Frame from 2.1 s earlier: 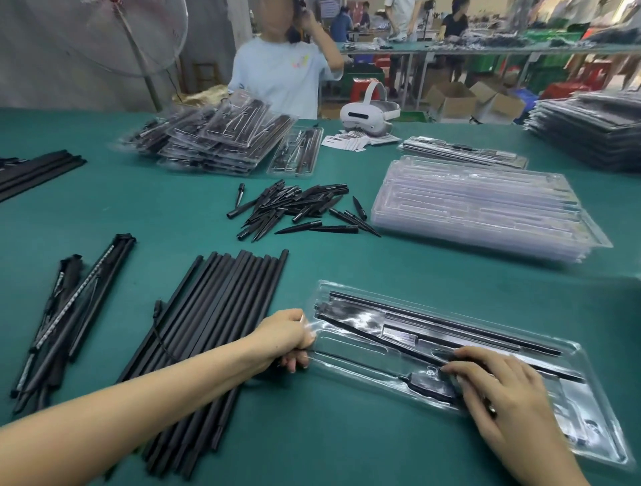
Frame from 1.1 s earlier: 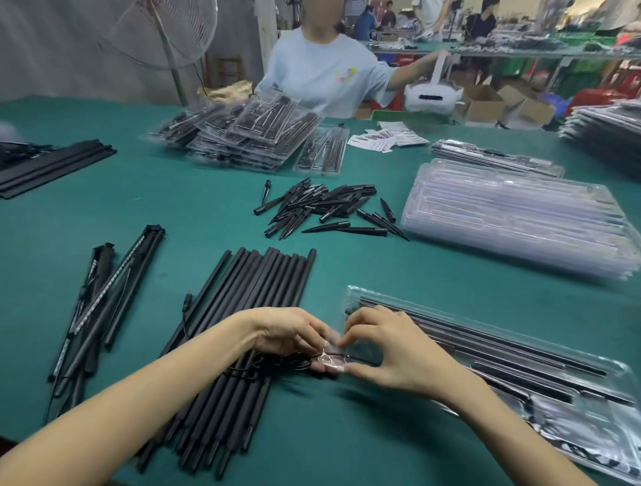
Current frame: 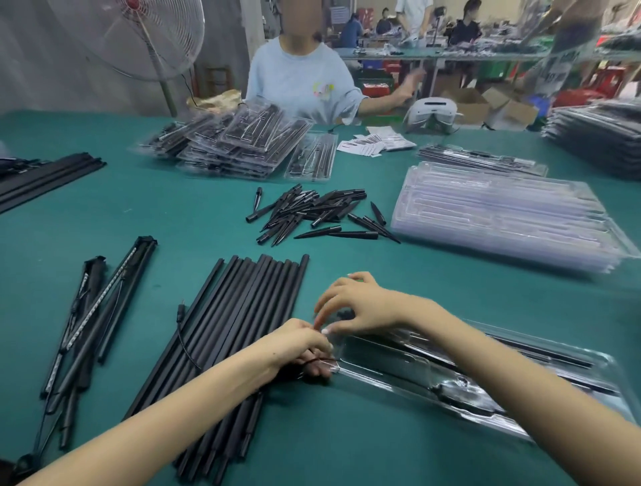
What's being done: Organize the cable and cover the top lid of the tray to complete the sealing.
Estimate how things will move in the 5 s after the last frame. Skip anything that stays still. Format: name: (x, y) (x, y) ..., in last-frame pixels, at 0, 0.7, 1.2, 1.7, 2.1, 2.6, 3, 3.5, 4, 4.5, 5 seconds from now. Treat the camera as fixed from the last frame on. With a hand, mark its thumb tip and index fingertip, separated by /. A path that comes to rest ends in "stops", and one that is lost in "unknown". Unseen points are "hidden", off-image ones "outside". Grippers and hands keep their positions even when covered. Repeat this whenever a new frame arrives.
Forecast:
clear plastic blister tray with black parts: (471, 375) (469, 373) (470, 377) (474, 378) (473, 371) (477, 369) (479, 367) (480, 360) (476, 367) stops
bundled black cable: (283, 376) (269, 382) (267, 384) (266, 384) (279, 375) (297, 374) (289, 374) (290, 380) (292, 393) stops
left hand: (326, 351)/(329, 349) (311, 346)/(330, 343) (315, 347)/(331, 340) (322, 345)/(333, 342) (342, 344)/(339, 347) (335, 346)/(340, 343) (341, 340)/(329, 316) (324, 356)/(321, 327) (337, 368)/(340, 345) (339, 368)/(336, 350) (335, 371)/(342, 342)
right hand: (321, 333)/(313, 327) (326, 298)/(316, 298) (343, 308)/(339, 303) (333, 391)/(345, 369) (339, 350)/(354, 365) (344, 342)/(355, 357) (347, 337)/(359, 353) (345, 335)/(360, 352) (343, 342)/(354, 355) stops

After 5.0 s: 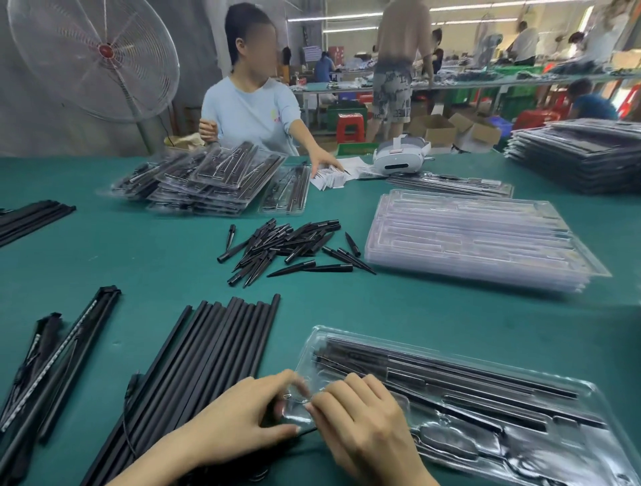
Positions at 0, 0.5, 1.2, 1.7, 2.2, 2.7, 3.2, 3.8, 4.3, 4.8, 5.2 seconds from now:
clear plastic blister tray with black parts: (454, 409) (455, 413) (455, 415) (457, 412) (443, 416) (423, 413) (420, 407) (417, 403) (416, 409) (421, 414) (421, 417)
bundled black cable: (255, 461) (252, 418) (255, 412) (254, 422) (256, 428) (151, 424) (228, 395) (232, 392) (228, 400) stops
left hand: (307, 430)/(313, 394) (286, 406)/(272, 414) (275, 407)/(280, 412) (300, 395)/(289, 389) (299, 410)/(295, 400) (271, 398)/(256, 364) (290, 384)/(292, 384) (292, 388)/(290, 403) (288, 400)/(282, 409) stops
right hand: (310, 394)/(326, 408) (306, 402)/(323, 416) (307, 426)/(311, 433) (311, 443)/(313, 441) (300, 388)/(282, 359) (282, 394)/(286, 384) (280, 373)/(284, 364) (290, 386)/(286, 373) (286, 389)/(285, 379) (286, 392)/(288, 378) (287, 394)/(284, 384)

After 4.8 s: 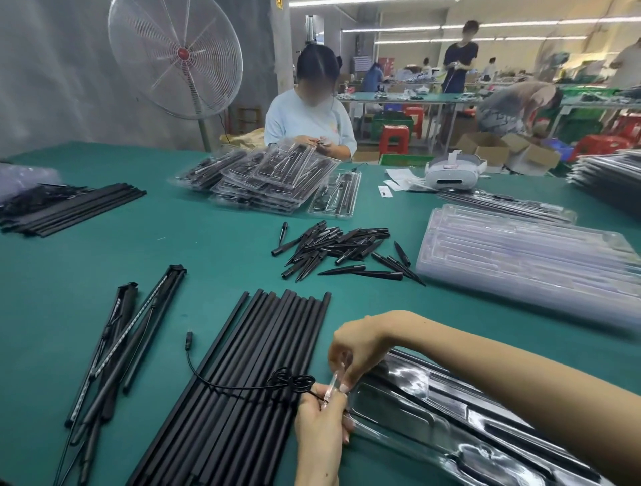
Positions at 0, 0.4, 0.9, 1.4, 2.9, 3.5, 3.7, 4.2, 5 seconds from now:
clear plastic blister tray with black parts: (476, 429) (476, 432) (477, 432) (477, 433) (489, 439) (498, 438) (497, 439) (495, 435) (490, 439)
left hand: (339, 395)/(335, 401) (337, 393)/(334, 400) (344, 397)/(331, 397) (355, 396)/(335, 403) (344, 401)/(346, 405) (342, 393)/(347, 393) (342, 397)/(348, 392) (284, 433)/(331, 456) outside
right hand: (339, 385)/(339, 373) (341, 387)/(337, 378) (339, 392)/(331, 374) (343, 391)/(332, 377) (356, 356)/(342, 336) outside/(497, 462) (524, 464)/(495, 457) (508, 463)/(483, 453) (465, 449)/(458, 361)

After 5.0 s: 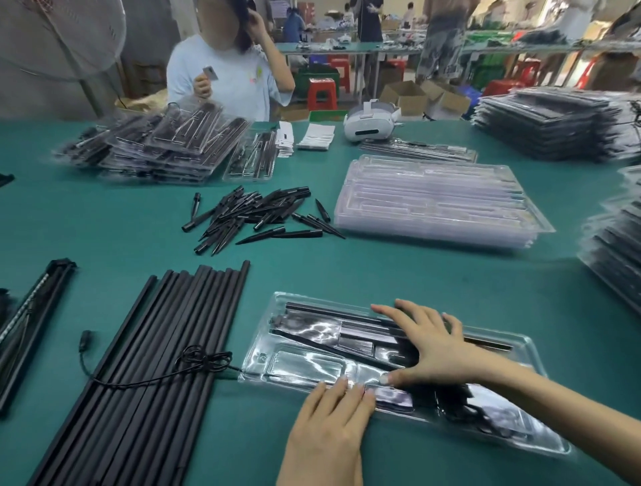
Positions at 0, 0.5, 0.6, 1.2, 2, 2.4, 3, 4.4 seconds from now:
clear plastic blister tray with black parts: (396, 366) (397, 362) (397, 363) (396, 366) (385, 332) (394, 322) (391, 324) (366, 296)
bundled black cable: (202, 361) (202, 361) (202, 361) (202, 361) (202, 347) (215, 332) (209, 328) (191, 281)
left hand: (353, 446)/(376, 428) outside/(391, 429) outside/(387, 425) (411, 432)/(411, 425) (439, 353)/(449, 368) (478, 356)/(481, 368) (472, 360)/(475, 373) (332, 291)/(331, 295)
right hand: (377, 380)/(370, 304) (392, 402)/(373, 319) (391, 402)/(372, 319) (568, 415)/(603, 459) (539, 361)/(522, 394) (533, 370)/(520, 409) (515, 291)/(500, 303) (473, 327)/(464, 336)

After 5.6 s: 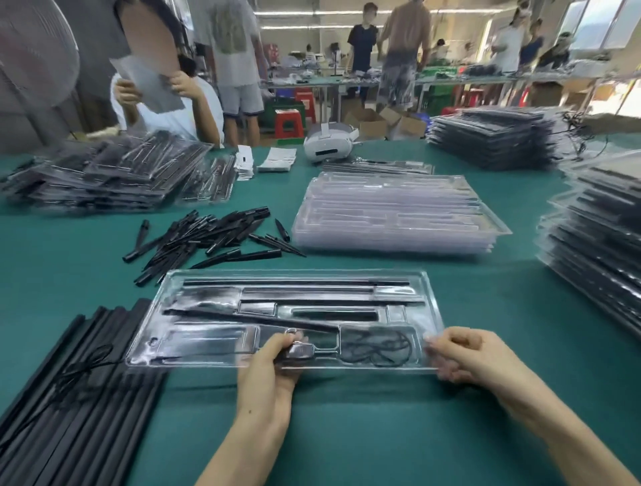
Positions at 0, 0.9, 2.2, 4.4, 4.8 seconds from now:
clear plastic blister tray with black parts: (292, 319) (293, 321) (296, 321) (393, 359) (537, 328)
right hand: (423, 339)/(427, 358) (417, 329)/(416, 337) (423, 329)/(457, 358) (412, 371)/(405, 338) unknown

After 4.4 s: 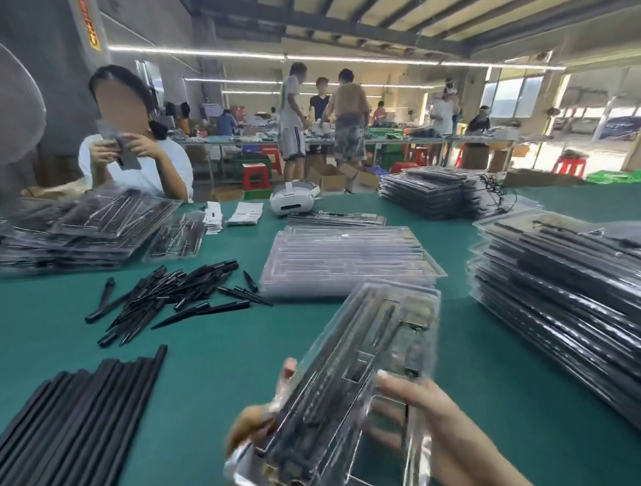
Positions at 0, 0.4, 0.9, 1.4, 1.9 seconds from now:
clear plastic blister tray with black parts: (349, 393) (455, 356) (582, 311) outside outside

